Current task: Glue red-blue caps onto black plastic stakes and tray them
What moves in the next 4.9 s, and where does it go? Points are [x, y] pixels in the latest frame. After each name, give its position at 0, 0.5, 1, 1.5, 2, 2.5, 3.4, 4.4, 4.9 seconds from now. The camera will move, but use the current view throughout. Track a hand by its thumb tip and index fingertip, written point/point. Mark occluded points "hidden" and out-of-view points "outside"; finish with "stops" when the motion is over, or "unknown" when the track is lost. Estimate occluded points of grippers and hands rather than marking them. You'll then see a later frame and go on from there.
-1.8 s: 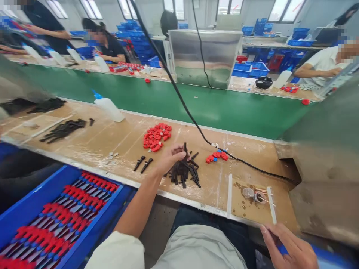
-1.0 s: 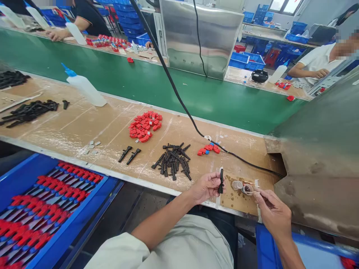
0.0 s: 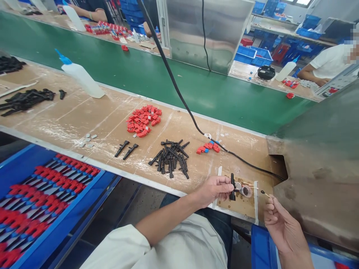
black plastic stake: [232, 187] [240, 194] [238, 193] [236, 194] [234, 196] [231, 196] [227, 195] [226, 193] [225, 193]
wooden glue swab: [269, 196] [259, 214] [252, 213] [247, 214] [247, 209] [244, 212] [234, 218] stops
left hand: [237, 187]/[230, 189] [244, 194]/[242, 196] [243, 194]/[240, 196] [239, 197]/[234, 199] [236, 200]/[232, 199] [233, 199]/[229, 199] [229, 197]/[227, 197] [229, 193]/[227, 194] [226, 196]/[225, 196]
right hand: [273, 200]/[269, 196] [272, 223]/[270, 217] [265, 223]/[260, 218] [258, 225]/[251, 223] [258, 211]/[254, 215] [255, 214]/[251, 217] [241, 235]/[234, 232] [243, 231]/[237, 232] [245, 228]/[240, 226]

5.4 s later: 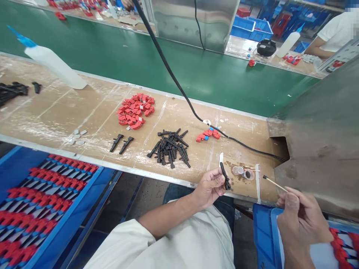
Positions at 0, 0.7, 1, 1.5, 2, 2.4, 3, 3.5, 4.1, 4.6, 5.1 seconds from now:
black plastic stake: [225, 176] [222, 175] [221, 173] [214, 170] [206, 174] [199, 170] [200, 171] [201, 177] [210, 170] [214, 170] [215, 171]
wooden glue swab: [253, 190] [268, 179] [264, 181] [255, 179] stops
red and blue plastic cap: [201, 137] [201, 137] [201, 137] [201, 137] [201, 137] [205, 140] [211, 145] [233, 154] [243, 174] [227, 179] [224, 183]
left hand: [227, 177]/[226, 176] [224, 176]/[223, 176] [223, 175]/[221, 175] [216, 172]/[215, 172] [204, 174]/[207, 175] [196, 169]/[201, 172] [196, 171]/[202, 172] [202, 178]/[200, 178] [210, 172]/[211, 171] [216, 170]/[212, 173] [217, 173]/[211, 174]

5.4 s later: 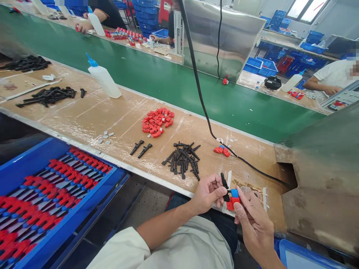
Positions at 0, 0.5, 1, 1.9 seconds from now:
black plastic stake: [225, 187] [224, 188] [222, 184] [219, 198]
red and blue plastic cap: [233, 200] [230, 200] [231, 200] [228, 219]
left hand: [228, 189]/[220, 190] [228, 191]/[219, 193] [225, 189]/[224, 189] [218, 220]/[233, 212]
right hand: [237, 205]/[235, 188] [233, 206]/[234, 191] [234, 203]/[223, 194] [225, 223]/[230, 204]

